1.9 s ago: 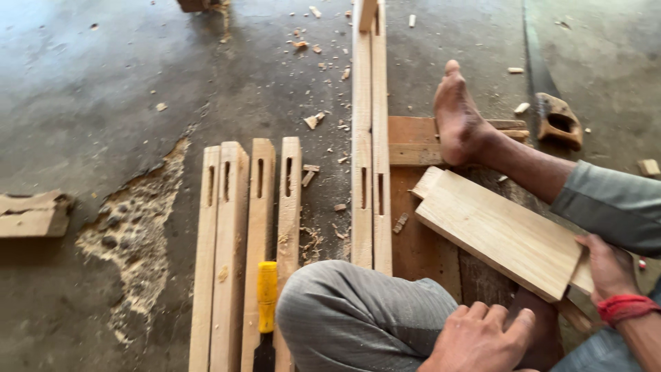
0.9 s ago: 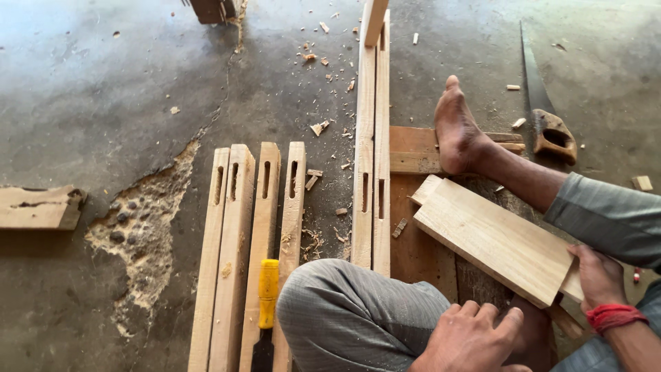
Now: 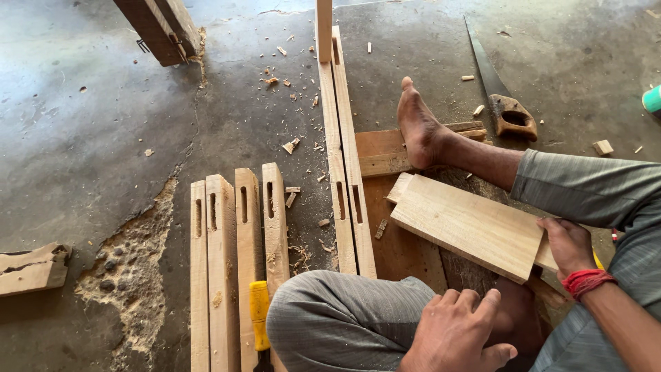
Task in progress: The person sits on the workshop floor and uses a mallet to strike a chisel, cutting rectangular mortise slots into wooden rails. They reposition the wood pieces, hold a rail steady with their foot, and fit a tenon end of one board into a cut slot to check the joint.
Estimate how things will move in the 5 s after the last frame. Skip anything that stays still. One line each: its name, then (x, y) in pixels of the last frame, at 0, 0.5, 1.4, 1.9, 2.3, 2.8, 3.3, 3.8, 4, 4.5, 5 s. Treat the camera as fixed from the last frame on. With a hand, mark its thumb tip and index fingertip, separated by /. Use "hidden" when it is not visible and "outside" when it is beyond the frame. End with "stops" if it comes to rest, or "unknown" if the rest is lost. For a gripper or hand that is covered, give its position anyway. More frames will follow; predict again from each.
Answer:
wide wooden board with tenon ends: (469, 226) (469, 227) (478, 225) (430, 264) (431, 254) (434, 249) (438, 245) (438, 245) (437, 246) (439, 242) (429, 257)
left hand: (511, 355)/(489, 288) (513, 359)/(490, 292) (485, 287)/(403, 227) (406, 257)/(365, 209) (429, 264)/(373, 214) (431, 256)/(374, 215) (434, 255)/(373, 213) (434, 256)/(375, 212) (434, 257)/(375, 214) (435, 256)/(374, 214) (423, 261)/(375, 214)
right hand: (542, 220)/(539, 225) (543, 222)/(539, 229) (562, 237)/(535, 242) (407, 87)/(389, 98) (407, 78)/(396, 91) (408, 81)/(398, 96) (412, 81)/(401, 97) (412, 82)/(403, 98) (413, 82)/(403, 99) (411, 83)/(402, 100) (412, 81)/(405, 109)

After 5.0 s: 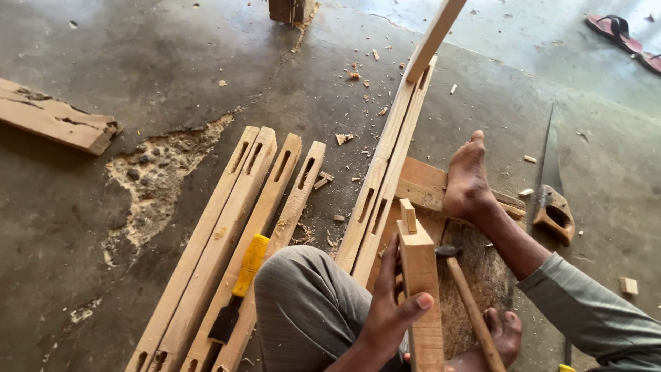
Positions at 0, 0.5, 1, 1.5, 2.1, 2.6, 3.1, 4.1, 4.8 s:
wide wooden board with tenon ends: (421, 300) (408, 306) (395, 303) (401, 294) (423, 296) (473, 321) (446, 276) (394, 226) (436, 247)
ball-peen hammer with wooden handle: (470, 304) (470, 304) (470, 304) (470, 304) (470, 304) (470, 304) (470, 304) (477, 359) outside
left hand: (426, 296)/(395, 237) (401, 295)/(405, 249) (362, 282)/(376, 269) (333, 259)/(362, 241) (362, 268)/(347, 226) (392, 270)/(377, 233) (366, 247)/(373, 257) (327, 233)/(329, 233) (373, 221)/(373, 221)
right hand: (483, 140)/(461, 161) (486, 138)/(465, 156) (485, 138)/(464, 161) (476, 352)/(463, 332) (507, 327)/(497, 303) (473, 179)/(445, 180) (526, 330)/(501, 326) (456, 369)/(464, 333) outside

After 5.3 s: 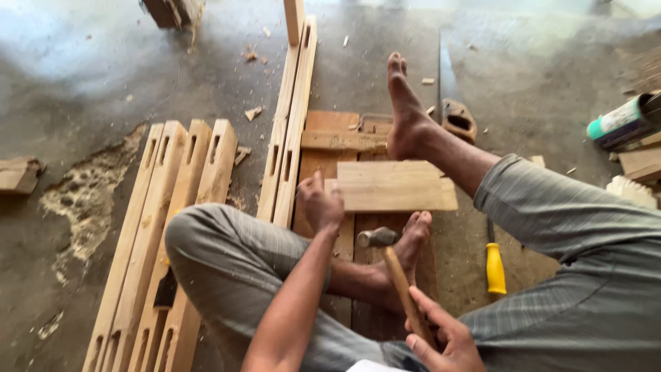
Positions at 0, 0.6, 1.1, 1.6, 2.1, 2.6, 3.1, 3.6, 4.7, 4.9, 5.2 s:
ball-peen hammer with wooden handle: (403, 289) (328, 200) (325, 210) (342, 240) (328, 192) (345, 151) (354, 138) (364, 142) (360, 137) (358, 134) (355, 132)
wide chisel with yellow handle: (166, 281) (166, 281) (166, 281) (166, 281) (174, 260) (145, 154) (332, 129) (328, 132) (334, 131) stops
left hand: (337, 192)/(317, 182) (359, 207)/(337, 176) (350, 198)/(338, 167) (353, 187)/(337, 174) (164, 251)/(168, 242) (155, 156)/(137, 145) (351, 136)/(348, 137) (348, 140)/(342, 140) (352, 140)/(347, 140) stops
right hand: (408, 342)/(412, 290) (406, 309)/(407, 267) (408, 287)/(408, 256) (409, 272)/(406, 246) (375, 266)/(380, 238) (382, 269)/(384, 241) (375, 267)/(376, 239) stops

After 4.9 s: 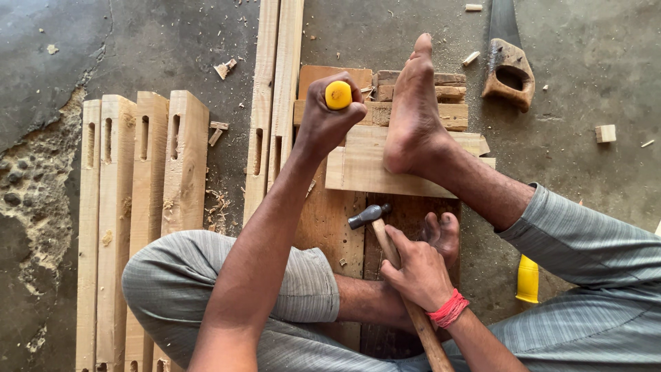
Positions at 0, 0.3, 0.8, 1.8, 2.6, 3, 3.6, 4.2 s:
ball-peen hammer with wooden handle: (395, 261) (395, 261) (396, 261) (508, 42) (432, 131) (427, 132) (477, 32) (410, 110)
left hand: (363, 106)/(356, 106) (368, 106)/(359, 107) (370, 106)/(362, 106) (373, 109)/(364, 108) (376, 101)/(365, 105) (377, 102)/(366, 108) (371, 117)/(363, 118) (373, 117)/(366, 115)
right hand: (386, 261)/(387, 224) (386, 262)/(387, 224) (387, 262)/(389, 225) (451, 93)/(485, 19) (438, 168)/(446, 108) (434, 167)/(441, 106) (469, 90)/(500, 4) (429, 152)/(424, 87)

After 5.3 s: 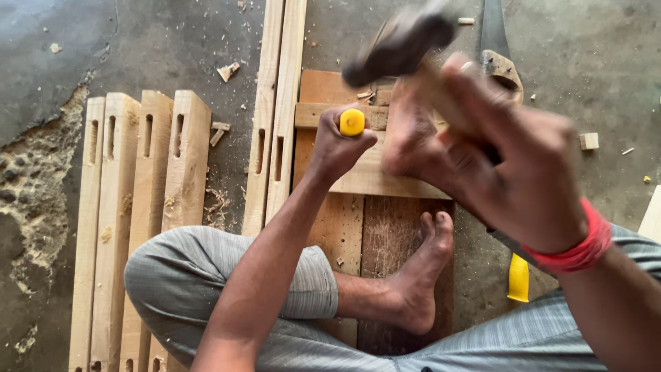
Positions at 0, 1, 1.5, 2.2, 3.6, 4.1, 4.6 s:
ball-peen hammer with wooden handle: (439, 91) (417, 117) (401, 142) (397, 140) (412, 179) (413, 184) (416, 166)
wide chisel with yellow handle: (351, 124) (346, 131) (346, 131) (353, 141) (348, 143) (347, 146) (352, 157)
left hand: (373, 133)/(366, 135) (368, 139)/(361, 138) (376, 142)/(371, 137) (373, 149)/(367, 148) (382, 149)/(365, 157) (383, 154)/(368, 160) (374, 163)/(367, 161)
right hand: (442, 135)/(453, 67) (426, 153)/(435, 91) (428, 177)/(414, 121) (415, 165)/(409, 109) (426, 216)/(421, 156) (425, 219)/(421, 163) (425, 203)/(431, 143)

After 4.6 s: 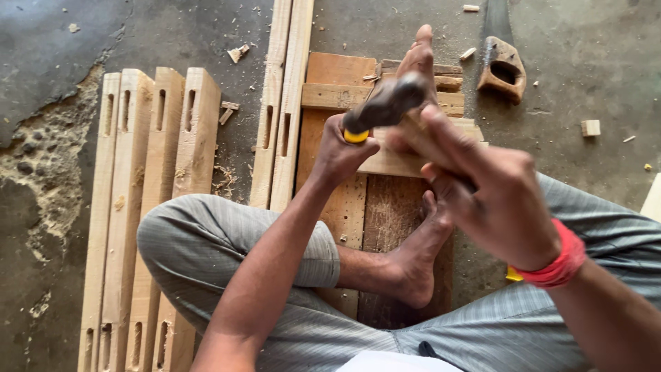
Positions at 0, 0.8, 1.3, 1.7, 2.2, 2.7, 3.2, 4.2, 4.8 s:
ball-peen hammer with wooden handle: (415, 132) (403, 140) (457, 96) (517, 64) (443, 99) (481, 96) (391, 126) (426, 139) (421, 137)
wide chisel with yellow handle: (355, 135) (349, 138) (349, 135) (347, 135) (348, 137) (350, 138) (355, 140) (339, 122) (342, 120)
left hand: (377, 142)/(370, 140) (374, 143)/(368, 143) (368, 146)/(362, 146) (368, 147)/(361, 147) (368, 149)/(362, 148) (370, 149)/(364, 149) (377, 148)/(370, 146) (361, 131)/(356, 130) (375, 125)/(362, 127)
right hand: (423, 169)/(430, 108) (419, 178)/(412, 118) (431, 143)/(445, 90) (460, 108)/(494, 17) (427, 142)/(423, 95) (442, 146)/(445, 118) (411, 158)/(405, 125) (431, 174)/(438, 125) (428, 172)/(428, 118)

